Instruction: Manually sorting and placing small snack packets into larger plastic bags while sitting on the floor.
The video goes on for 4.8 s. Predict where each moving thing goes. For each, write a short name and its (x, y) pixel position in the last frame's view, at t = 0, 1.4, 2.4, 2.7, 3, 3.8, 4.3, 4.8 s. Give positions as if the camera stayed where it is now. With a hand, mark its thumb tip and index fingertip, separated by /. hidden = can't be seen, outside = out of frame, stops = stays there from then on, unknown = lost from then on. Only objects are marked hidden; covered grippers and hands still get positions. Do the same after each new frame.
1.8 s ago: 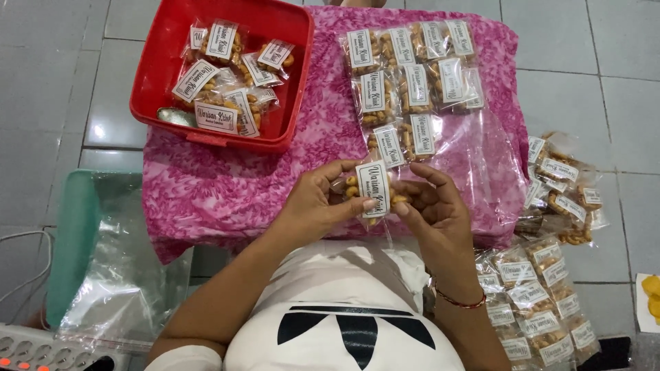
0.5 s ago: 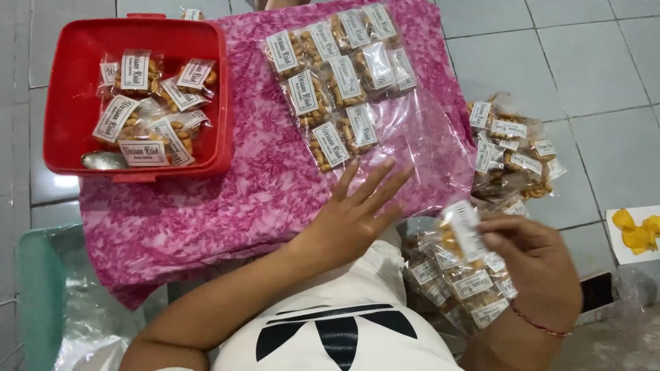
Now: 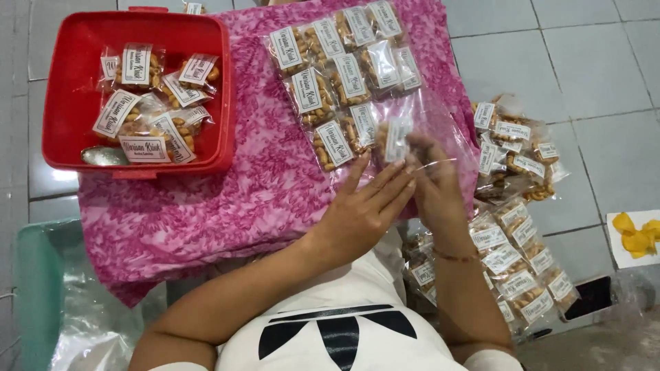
small labeled snack packet: (395, 140) (381, 109) (383, 115) stops
small labeled snack packet: (199, 71) (199, 71) hidden hidden (192, 54) (286, 158) (295, 173) (305, 166)
left hand: (399, 198)/(413, 183) (361, 135)/(377, 109) (181, 16)/(183, 11) (215, 73)/(198, 71) (204, 81)/(178, 48) (286, 181)/(269, 163) (291, 174)/(287, 163) (312, 195)/(299, 151)
right hand: (408, 158)/(409, 138) (360, 145)/(373, 110) (436, 243)/(419, 213) (352, 299)/(326, 274) (319, 304)/(294, 288) (302, 182)/(315, 120) (302, 192)/(313, 137) (326, 182)/(337, 140)

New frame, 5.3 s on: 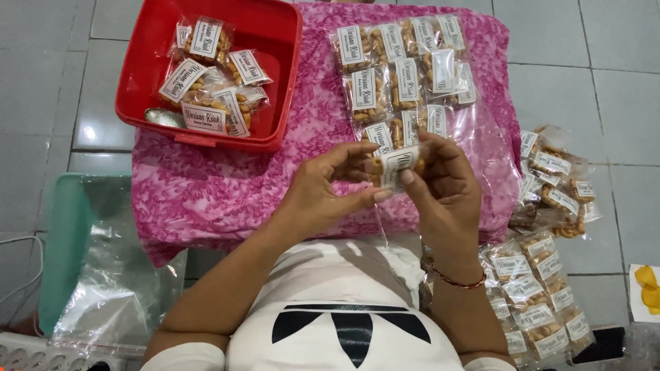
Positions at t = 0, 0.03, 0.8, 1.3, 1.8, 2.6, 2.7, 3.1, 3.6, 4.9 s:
small labeled snack packet: (398, 167) (400, 167) (382, 164) (376, 174) (380, 175) (416, 225) (437, 229) (539, 260) (492, 214) (470, 121)
left hand: (383, 201)/(376, 152) (384, 202)/(376, 159) (374, 189)/(368, 173) (374, 189)/(375, 155) (385, 190)/(380, 158) (405, 240)/(409, 210) (407, 244)/(415, 205) (441, 226)/(480, 215) (465, 213)/(486, 202) (433, 143)/(464, 120)
right hand: (402, 171)/(421, 133) (403, 171)/(424, 134) (392, 182)/(416, 138) (389, 192)/(419, 139) (409, 179)/(427, 154) (439, 238)/(437, 213) (459, 245)/(459, 220) (572, 278)/(579, 247) (496, 224)/(490, 206) (439, 157)/(459, 133)

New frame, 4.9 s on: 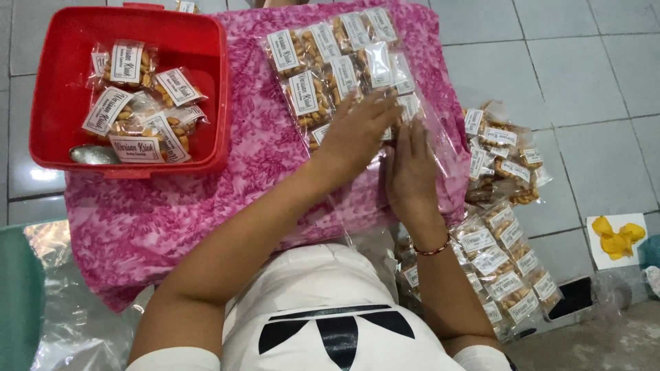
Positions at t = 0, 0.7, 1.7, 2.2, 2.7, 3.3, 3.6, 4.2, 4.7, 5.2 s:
small labeled snack packet: (408, 109) (408, 99) (413, 107) (412, 109) (402, 111) (394, 115) stops
small labeled snack packet: (168, 137) (168, 137) (168, 137) (168, 137) (168, 137) (159, 143) (157, 137) (222, 149) (273, 168) (296, 198)
left hand: (378, 135)/(402, 108) (377, 128)/(387, 105) (382, 91)/(385, 64) (363, 44)/outside (135, 60)/(127, 27) (168, 108)/(147, 116) (152, 136)/(157, 106) (219, 144)/(206, 130) (264, 178)/(275, 152) (304, 215)/(300, 176)
right hand: (386, 148)/(401, 122) (381, 141)/(398, 110) (387, 143)/(401, 116) (394, 161)/(407, 129) (397, 165)/(402, 131) (415, 206)/(402, 175) (421, 222)/(414, 190) (358, 230)/(368, 159) (267, 220)/(267, 163) (322, 132)/(322, 128)

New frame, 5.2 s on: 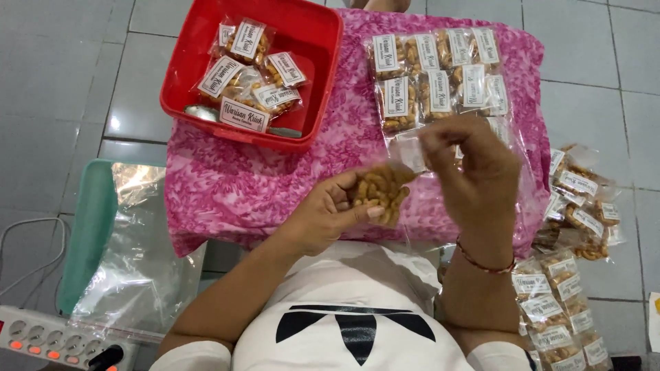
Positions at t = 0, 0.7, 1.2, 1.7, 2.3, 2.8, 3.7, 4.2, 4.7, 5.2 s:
small labeled snack packet: (383, 192) (394, 191) (399, 191) (392, 193) (369, 185) (373, 182) (372, 184) stops
left hand: (382, 210)/(384, 173) (390, 211)/(378, 203) (392, 202)/(385, 205) (386, 209)/(375, 204) (370, 204)/(364, 178) (370, 200)/(366, 174) (365, 190)/(370, 175) (363, 171)/(367, 166) (364, 171)/(368, 165) (379, 191)/(376, 176)
right hand: (423, 136)/(424, 132) (409, 158)/(414, 136) (425, 149)/(410, 154) (415, 150)/(397, 153) (392, 157)/(382, 153) (393, 154)/(383, 150) (395, 156)/(388, 150) (393, 158)/(387, 150) (384, 157)/(379, 152) (388, 152)/(384, 147)

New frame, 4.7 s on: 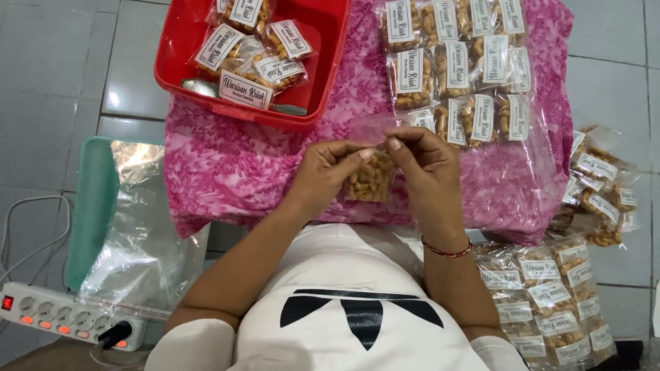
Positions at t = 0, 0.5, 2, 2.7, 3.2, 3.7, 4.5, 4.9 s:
small labeled snack packet: (369, 172) (372, 170) (375, 181) (373, 188) (372, 176) (388, 152) (383, 166) (381, 161)
left hand: (367, 154)/(371, 148) (382, 175)/(379, 159) (364, 161)/(369, 148) (351, 162)/(362, 152) (365, 174)/(361, 146) (394, 175)/(383, 138) (380, 169)/(377, 189) (388, 164)/(382, 186)
right hand: (389, 139)/(384, 135) (394, 134)/(389, 129) (394, 160)/(391, 147) (403, 167)/(394, 160) (393, 170)/(388, 138) (384, 148)/(392, 135) (393, 159)/(396, 131) (395, 185)/(406, 141)

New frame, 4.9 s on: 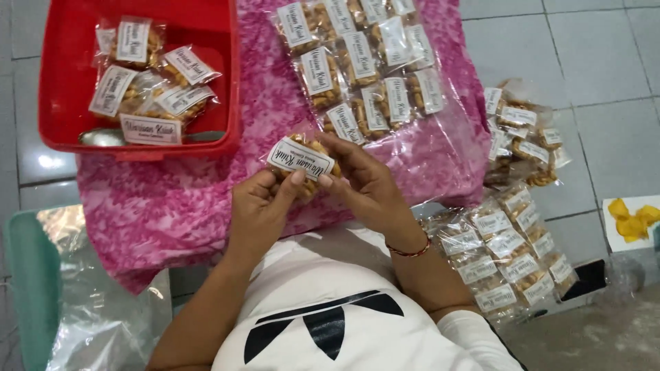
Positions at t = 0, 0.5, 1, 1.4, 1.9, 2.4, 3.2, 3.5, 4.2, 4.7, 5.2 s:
small labeled snack packet: (302, 164) (499, 194) (444, 212) (431, 185) (367, 137) (328, 122) (321, 130) (321, 130) (321, 130) hidden hidden
large clear plastic bag: (384, 98) (384, 98) (387, 97) (375, 92) (369, 94) (358, 97) (359, 101) (365, 101) (346, 95) (352, 94) (351, 93)
left hand: (306, 167)/(309, 189) (375, 227)/(389, 211) (382, 220)/(399, 191) (384, 229)/(383, 216) (376, 203)/(383, 179) (373, 201)/(380, 179) (279, 113)/(267, 81) (284, 111)/(266, 61) (250, 63)/(260, 59) (359, 61)/(347, 26) (356, 63)/(352, 32)
right hand: (320, 185)/(319, 140) (523, 205)/(544, 185) (466, 222)/(462, 209) (454, 195)/(451, 182) (389, 165)/(388, 147) (327, 135)/(343, 114) (445, 128)/(442, 125) (423, 60)/(418, 51) (417, 46)/(412, 37) (416, 40)/(406, 30) (415, 13)/(401, 41)

